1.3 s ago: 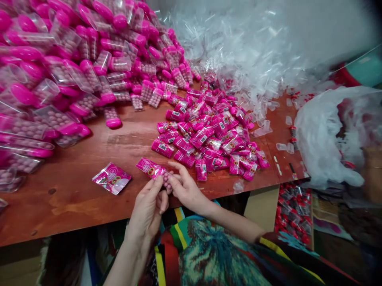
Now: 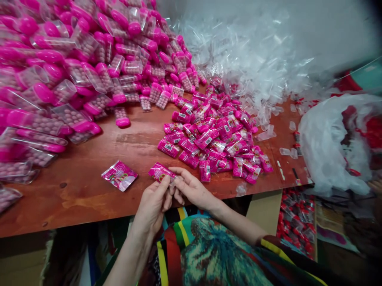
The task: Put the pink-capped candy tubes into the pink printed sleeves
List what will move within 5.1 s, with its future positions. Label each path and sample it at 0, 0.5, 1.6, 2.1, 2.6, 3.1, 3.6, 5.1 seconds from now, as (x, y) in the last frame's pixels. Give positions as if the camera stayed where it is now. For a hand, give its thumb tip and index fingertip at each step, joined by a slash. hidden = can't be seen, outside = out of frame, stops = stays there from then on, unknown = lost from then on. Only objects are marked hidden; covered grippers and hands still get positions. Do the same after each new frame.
pink printed sleeve: hidden hidden (115, 184) (143, 178) (149, 173) (160, 178) (153, 182) (150, 175)
pink-capped candy tube: (7, 198) (7, 198) (7, 198) (7, 198) (7, 198) outside hidden hidden
left hand: (172, 175)/(173, 192) (168, 180)/(173, 182) (109, 196)/(125, 204) (143, 186)/(144, 199) (145, 189)/(147, 191) (3, 202)/outside (89, 153)/(44, 149) (157, 174)/(155, 188)
right hand: (173, 179)/(168, 170) (177, 175)/(173, 168) (136, 188)/(124, 184) (149, 179)/(144, 168) (156, 175)/(153, 162) (159, 180)/(162, 179) (157, 180)/(161, 178) (157, 171)/(154, 167)

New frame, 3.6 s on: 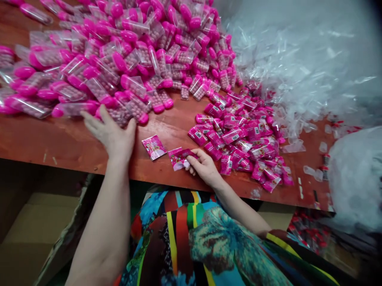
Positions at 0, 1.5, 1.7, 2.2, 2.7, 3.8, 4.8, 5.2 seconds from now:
pink-capped candy tube: hidden hidden hidden (176, 111) (197, 175) (204, 160) (206, 163) (203, 161)
pink printed sleeve: (184, 158) (185, 150) (182, 148) (171, 147) (190, 150) (186, 148) (196, 151) (194, 150)
left hand: (139, 120)/(111, 108) (192, 150)/(187, 163) (184, 148)/(182, 159) (171, 147)/(167, 156) (194, 151)/(190, 155) (182, 149)/(185, 154) (204, 156)/(199, 171) (205, 155)/(199, 171)
right hand: (189, 156)/(189, 157) (191, 149)/(188, 145) (186, 146)/(181, 141) (171, 115)/(174, 109) (202, 152)/(199, 151) (207, 161)/(203, 149) (204, 164)/(201, 152) (207, 161)/(202, 150)

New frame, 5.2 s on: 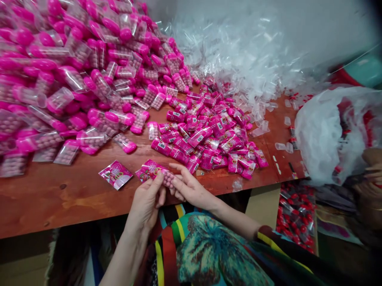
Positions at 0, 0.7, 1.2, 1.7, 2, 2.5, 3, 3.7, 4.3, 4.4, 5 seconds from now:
pink-capped candy tube: (125, 143) (125, 143) (125, 143) (125, 143) (125, 143) (125, 146) (135, 149) (165, 177) (167, 180) stops
pink printed sleeve: hidden (142, 175) (146, 176) (145, 175) (140, 179) (116, 186) (116, 186) (142, 174) (146, 173) stops
left hand: (166, 174)/(166, 192) (164, 177)/(168, 183) (137, 186)/(141, 189) (149, 182)/(149, 190) (146, 180)/(147, 195) (123, 186)/(123, 203) (123, 186)/(119, 196) (145, 176)/(143, 182) (150, 174)/(152, 182) (149, 174)/(150, 182) (149, 172)/(149, 179)
right hand: (170, 179)/(167, 166) (173, 171)/(167, 163) (154, 185)/(148, 176) (153, 182)/(151, 169) (150, 178)/(144, 173) (127, 150)/(112, 146) (132, 155)/(135, 152) (162, 180)/(168, 177) (165, 179)/(169, 180) stops

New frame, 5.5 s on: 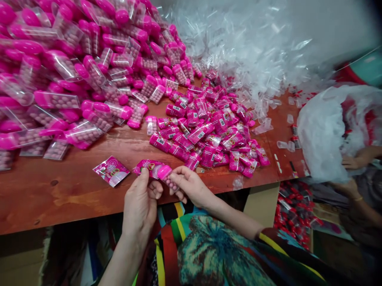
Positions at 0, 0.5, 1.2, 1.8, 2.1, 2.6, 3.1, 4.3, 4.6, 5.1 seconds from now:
pink-capped candy tube: (168, 178) (172, 175) (172, 176) (165, 174) (188, 150) hidden hidden hidden hidden hidden
pink printed sleeve: (151, 168) (149, 169) (158, 169) (161, 170) (186, 146) hidden hidden hidden hidden hidden
pink-capped candy tube: (152, 125) (152, 125) (152, 125) (152, 125) (152, 125) (152, 125) (152, 125) (156, 168) (167, 164) (171, 164)
pink printed sleeve: hidden hidden hidden (142, 170) (142, 170) (144, 173) (143, 167) (139, 178) (148, 177) (148, 172)
left hand: (151, 168)/(155, 178) (151, 167)/(152, 175) (168, 171)/(172, 182) (169, 173)/(168, 185) (147, 176)/(151, 172) (136, 183)/(137, 184) (149, 173)/(147, 184) (144, 183)/(142, 189) (150, 175)/(149, 179) (161, 172)/(157, 184)
right hand: (170, 175)/(171, 178) (173, 172)/(175, 174) (168, 180)/(170, 175) (171, 176)/(169, 170) (192, 155)/(179, 153) (151, 179)/(150, 177) (154, 167)/(150, 164) (153, 176)/(150, 160) (159, 171)/(161, 163) (160, 171)/(167, 162)

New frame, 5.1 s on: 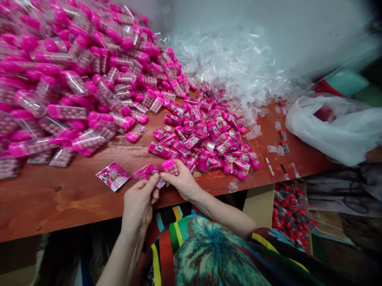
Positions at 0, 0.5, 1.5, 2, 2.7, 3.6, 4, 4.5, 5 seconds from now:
pink-capped candy tube: (170, 168) (176, 168) (167, 190) (165, 191) (175, 176) (174, 183) (173, 181) (173, 182) (176, 180)
pink printed sleeve: (149, 175) (154, 173) (154, 172) (154, 171) (154, 172) (159, 171) (160, 170) (161, 169) (156, 168)
left hand: (161, 175)/(157, 187) (156, 172)/(153, 185) (154, 171)/(155, 180) (157, 173)/(159, 180) (154, 172)/(153, 186) (158, 172)/(160, 187) (162, 172)/(163, 185) (167, 173)/(169, 188) (160, 173)/(158, 182)
right hand: (160, 175)/(166, 167) (175, 163)/(174, 163) (167, 197)/(163, 186) (166, 197)/(160, 187) (176, 173)/(173, 170) (173, 181)/(172, 169) (173, 181)/(172, 167) (173, 179)/(170, 167) (177, 179)/(173, 170)

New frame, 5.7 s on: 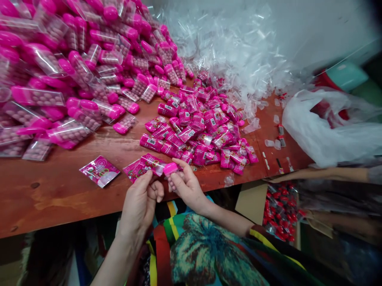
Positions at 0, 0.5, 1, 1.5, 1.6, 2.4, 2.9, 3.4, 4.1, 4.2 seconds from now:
pink-capped candy tube: (172, 174) (169, 178) (164, 176) (165, 174) (163, 175) hidden hidden hidden hidden hidden
pink printed sleeve: hidden hidden hidden (136, 173) (136, 173) (137, 168) (136, 170) (135, 160) (100, 150) (101, 154)
left hand: (157, 171)/(158, 180) (163, 173)/(166, 185) (159, 170)/(163, 185) (165, 176)/(167, 190) (161, 173)/(164, 187) (135, 179)/(138, 176) (142, 174)/(141, 187) (142, 161)/(143, 174) (110, 157)/(106, 167) (110, 159)/(106, 171)
right hand: (172, 175)/(172, 161) (165, 186)/(164, 168) (168, 179)/(160, 168) (166, 175)/(161, 162) (166, 178)/(161, 165) (145, 174)/(148, 167) (144, 176)/(147, 165) (146, 158)/(140, 147) (121, 125)/(120, 124) (122, 127)/(124, 126)

